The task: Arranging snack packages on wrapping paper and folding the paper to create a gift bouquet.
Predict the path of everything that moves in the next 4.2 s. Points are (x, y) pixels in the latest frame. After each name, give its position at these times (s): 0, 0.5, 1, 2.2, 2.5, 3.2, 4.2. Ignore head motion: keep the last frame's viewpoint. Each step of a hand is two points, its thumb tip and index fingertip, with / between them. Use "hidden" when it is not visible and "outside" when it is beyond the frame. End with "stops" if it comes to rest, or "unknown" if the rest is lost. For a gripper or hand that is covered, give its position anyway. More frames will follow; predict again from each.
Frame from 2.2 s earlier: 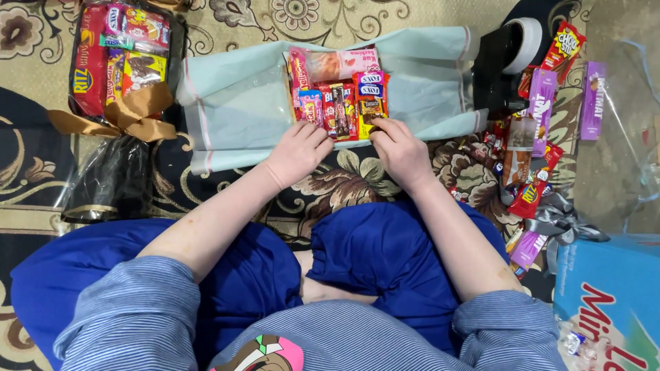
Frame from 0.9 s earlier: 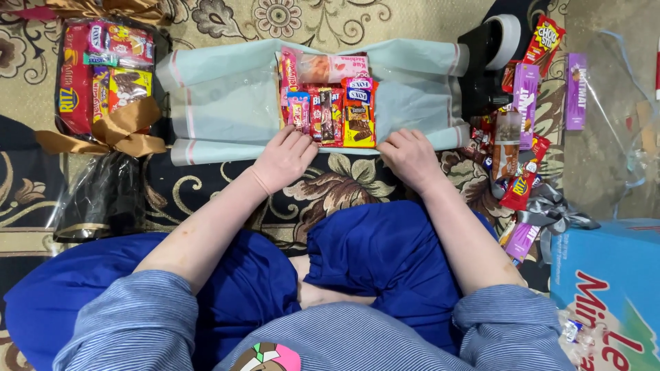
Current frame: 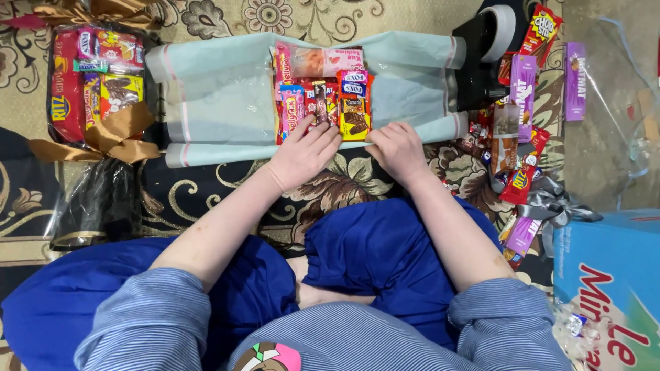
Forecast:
piece of clear tape: hidden hidden hidden hidden (483, 117) (354, 146) (356, 132)
left hand: (337, 146)/(340, 133) (339, 137)/(344, 129) (341, 139)/(341, 130) (344, 136)/(343, 128) (342, 138)/(342, 129) (338, 133)/(341, 125) (339, 132)/(346, 129)
right hand: (367, 141)/(371, 140) (372, 137)/(379, 126) (499, 87)/(500, 84) (503, 111)/(506, 104) (489, 123)/(492, 117) (357, 142)/(358, 137) (363, 138)/(366, 133)

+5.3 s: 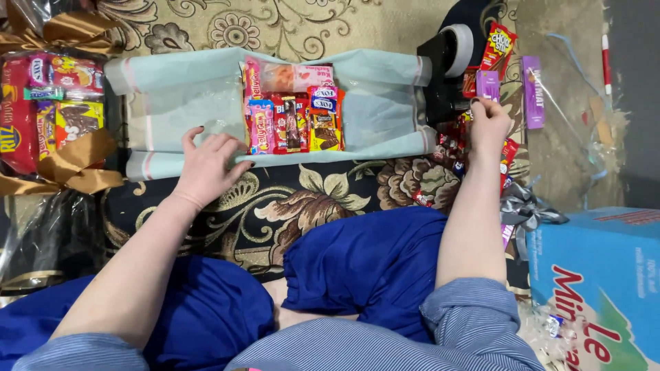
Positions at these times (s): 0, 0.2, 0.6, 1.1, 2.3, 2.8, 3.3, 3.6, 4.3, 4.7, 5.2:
light blue wrapping paper with snack bundle: (292, 108) (293, 109) (293, 112) (295, 109) (293, 107) (293, 107) (289, 106) (292, 107) (294, 107) (286, 93) (272, 90)
piece of clear tape: hidden hidden hidden (463, 118) (265, 157) (265, 157) hidden hidden hidden hidden hidden
left hand: (251, 164)/(242, 150) (252, 165)/(242, 155) (248, 163)/(245, 156) (251, 160)/(245, 152) (252, 155)/(253, 149) (260, 147)/(251, 143) (265, 151)/(262, 153) (249, 181)/(248, 193) (258, 155)/(260, 156) (271, 136)/(258, 137) (268, 99)/(250, 79)
right hand: (474, 104)/(474, 100) (471, 99)/(475, 95) (474, 89)/(474, 88) (466, 119)/(466, 118) (270, 156)/(275, 153) (270, 159)/(278, 156) (300, 140)/(293, 135) (270, 142)/(271, 140) (370, 80)/(372, 56) (353, 127)/(358, 109) (306, 151)/(299, 141)

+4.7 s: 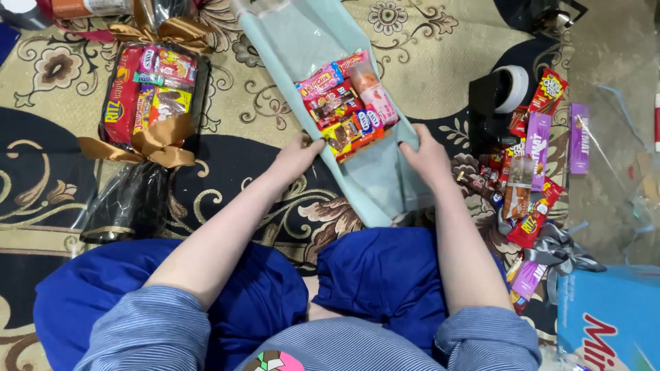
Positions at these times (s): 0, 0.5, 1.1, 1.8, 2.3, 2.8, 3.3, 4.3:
left hand: (326, 144)/(311, 143) (332, 109)/(318, 89) (339, 151)/(349, 120) (341, 152)/(354, 131) (344, 144)/(353, 125) (343, 143)/(348, 121) (340, 142)/(346, 123) (341, 138)/(344, 118)
right hand: (403, 147)/(410, 130) (360, 162)/(355, 151) (366, 142)/(366, 140) (359, 149)/(361, 145) (359, 142)/(363, 141) (358, 143)/(362, 142) (352, 142)/(355, 142) (361, 136)/(360, 134)

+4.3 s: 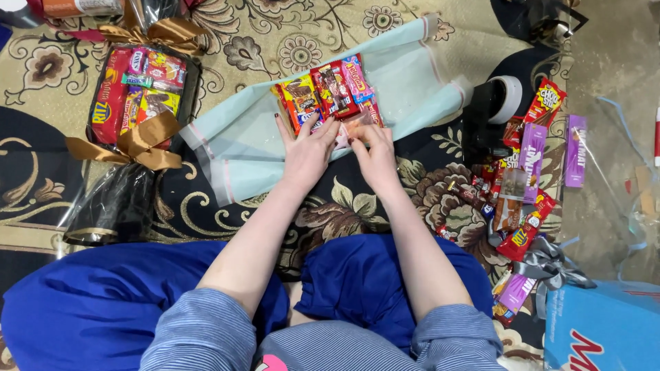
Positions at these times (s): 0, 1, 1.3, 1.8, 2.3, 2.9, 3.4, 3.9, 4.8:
left hand: (333, 143)/(336, 122) (340, 159)/(337, 166) (341, 154)/(336, 159) (326, 151)/(323, 152) (359, 149)/(354, 145) (366, 141)/(360, 140) (366, 139)/(359, 140) stops
right hand: (351, 141)/(350, 139) (358, 164)/(357, 161) (351, 153)/(351, 153) (382, 151)/(381, 145) (381, 148)/(381, 143) (380, 144)/(381, 140) (510, 140)/(512, 136) (523, 150)/(524, 149) (496, 182)/(496, 177)

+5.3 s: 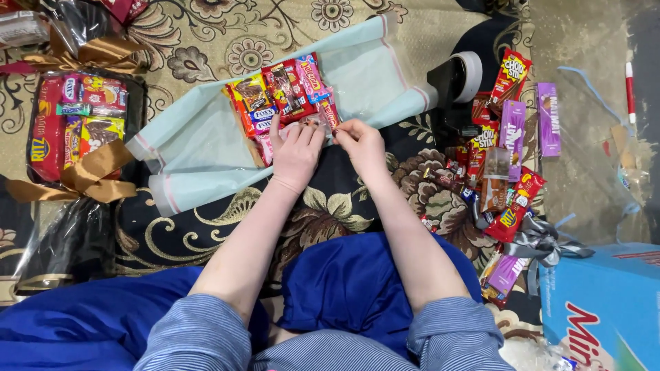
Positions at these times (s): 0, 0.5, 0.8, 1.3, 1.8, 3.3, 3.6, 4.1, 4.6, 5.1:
light blue wrapping paper with snack bundle: (282, 107) (281, 107) (280, 106) (280, 108) (279, 107) (284, 108) (293, 106) (290, 113) (295, 116) (288, 117)
left hand: (320, 128)/(319, 128) (318, 125)/(322, 125) (320, 127)/(323, 127) (319, 129)/(323, 127) (318, 129)/(322, 127) (304, 151)/(311, 138) (304, 159)/(310, 141) (247, 181)/(243, 170) (256, 176)/(252, 171) (264, 177)/(268, 156)
right hand: (337, 135)/(333, 129) (337, 137)/(337, 132) (340, 145)/(343, 136) (339, 146)/(344, 137) (338, 142)/(339, 130) (352, 121)/(345, 112) (504, 141)/(502, 134) (479, 160)/(478, 150) (474, 127)/(482, 122) (480, 128)/(483, 125)

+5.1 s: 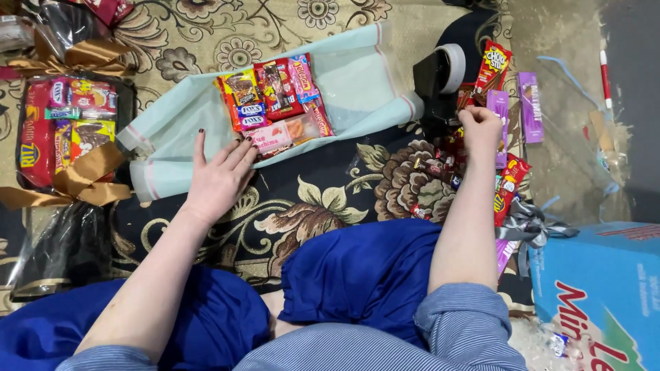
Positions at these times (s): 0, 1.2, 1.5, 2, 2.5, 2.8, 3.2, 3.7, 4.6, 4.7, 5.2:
piece of clear tape: hidden hidden (451, 136) (398, 140) (272, 166) (272, 169) (273, 171) (269, 166) stops
left hand: (253, 167)/(256, 146) (258, 160)/(254, 160) (255, 157)/(251, 159) (256, 161)/(252, 155) (262, 158)/(265, 156) (267, 158)/(268, 158) (258, 163)/(254, 156) (257, 152)/(256, 152) (252, 158)/(259, 151) stops
right hand: (462, 114)/(464, 111) (457, 137)/(462, 134) (455, 133)/(459, 130) (400, 142)/(399, 131) (276, 163)/(274, 158) (274, 166)/(275, 160) (279, 164)/(278, 162) (270, 160)/(270, 160) stops

